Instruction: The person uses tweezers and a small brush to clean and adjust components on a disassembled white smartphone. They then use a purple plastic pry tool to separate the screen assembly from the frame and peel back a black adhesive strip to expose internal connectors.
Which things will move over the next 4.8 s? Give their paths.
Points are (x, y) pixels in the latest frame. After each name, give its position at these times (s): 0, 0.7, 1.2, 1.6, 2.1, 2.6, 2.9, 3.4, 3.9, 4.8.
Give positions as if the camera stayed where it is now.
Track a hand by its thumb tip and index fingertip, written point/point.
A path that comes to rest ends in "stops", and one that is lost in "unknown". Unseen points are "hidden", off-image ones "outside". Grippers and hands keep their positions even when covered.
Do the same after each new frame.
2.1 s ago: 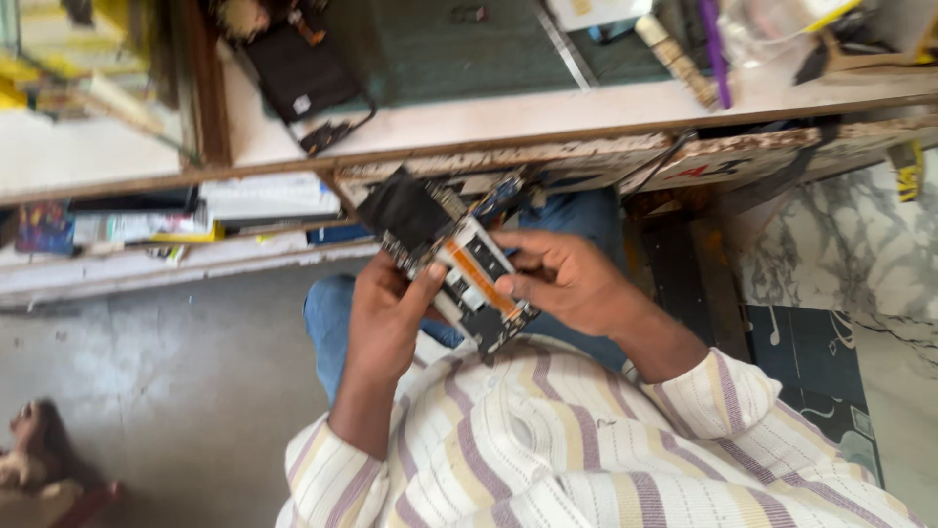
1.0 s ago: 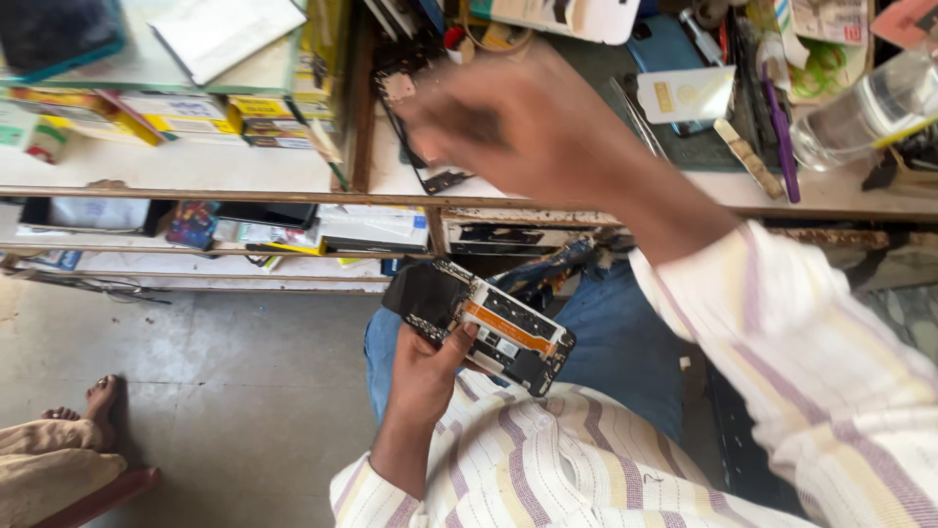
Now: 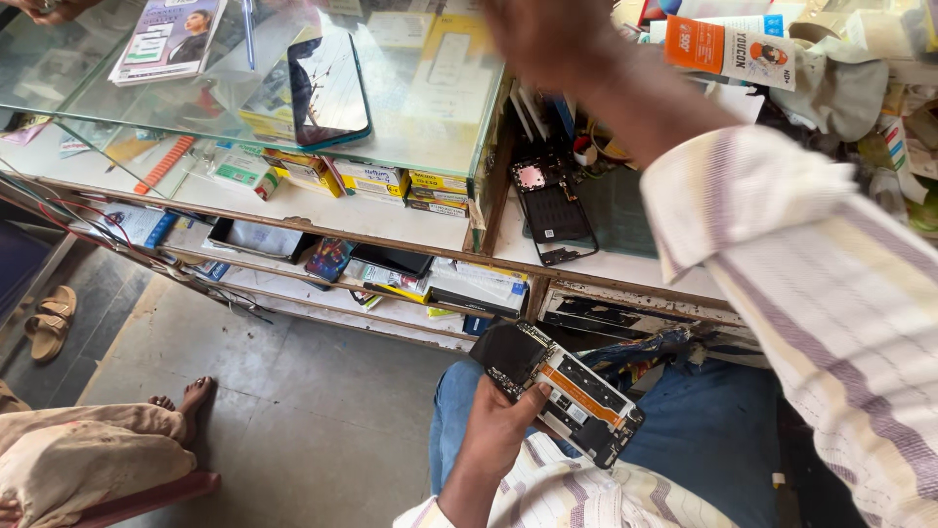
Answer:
disassembled smartphone: (557, 392) (559, 395) (555, 396) (556, 395) (554, 394) (551, 398) (574, 397) (575, 402) (577, 404) (588, 407)
phone battery with white label: (432, 150) (448, 125) (471, 66) (455, 81) (432, 103) (567, 233) (638, 380) (632, 399) (628, 416) (619, 434)
left hand: (547, 385)/(546, 369) (548, 389)/(549, 374) (545, 390)/(546, 372) (545, 389)/(545, 371) (545, 390)/(545, 372) (546, 398)/(542, 372) (570, 395)/(573, 379) (572, 404)/(576, 390) (574, 403)/(576, 382) (586, 410)/(588, 380)
right hand: (450, 21)/(456, 8) (442, 157)/(410, 100) (420, 87)/(419, 43) (425, 47)/(454, 39) (424, 139)/(375, 59) (598, 269)/(601, 243) (649, 387)/(637, 362) (649, 411)/(634, 382) (645, 430)/(633, 411) (632, 446)/(624, 377)

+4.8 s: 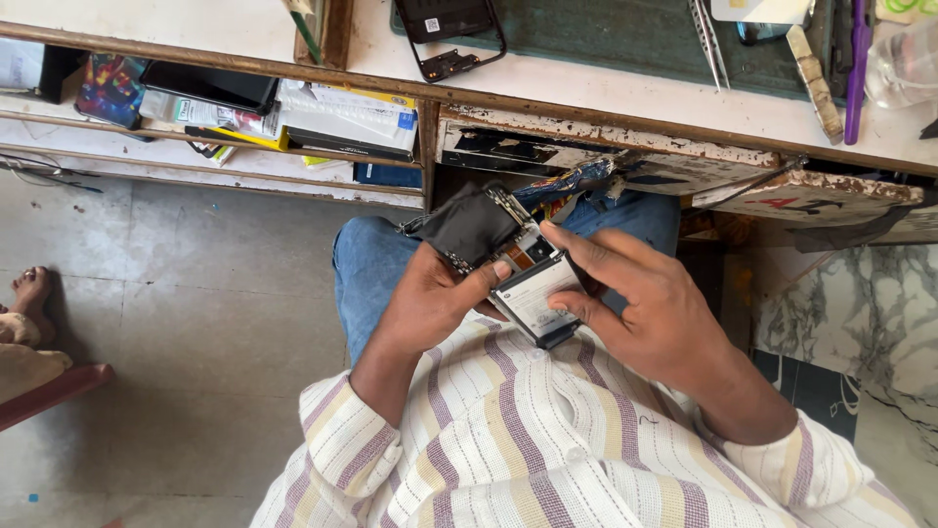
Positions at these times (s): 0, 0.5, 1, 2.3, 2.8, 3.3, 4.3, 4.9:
disassembled smartphone: (504, 264) (506, 264) (506, 263) (512, 265) (512, 265) (514, 275) (547, 275) (550, 276)
phone battery with white label: (542, 298) (540, 297) (537, 297) (539, 297) (539, 293) (543, 301) (567, 302) (569, 302)
left hand: (502, 267)/(504, 230) (494, 261)/(510, 252) (491, 254)/(515, 251) (498, 260)/(514, 249) (499, 263)/(514, 248) (502, 275)/(511, 245) (548, 280)/(522, 305) (549, 278)/(522, 307)
right hand: (555, 305)/(548, 226) (552, 304)/(552, 215) (550, 302)/(548, 216) (568, 313)/(561, 255) (569, 304)/(559, 253) (578, 290)/(562, 276) (574, 255)/(572, 243) (577, 257)/(574, 241)

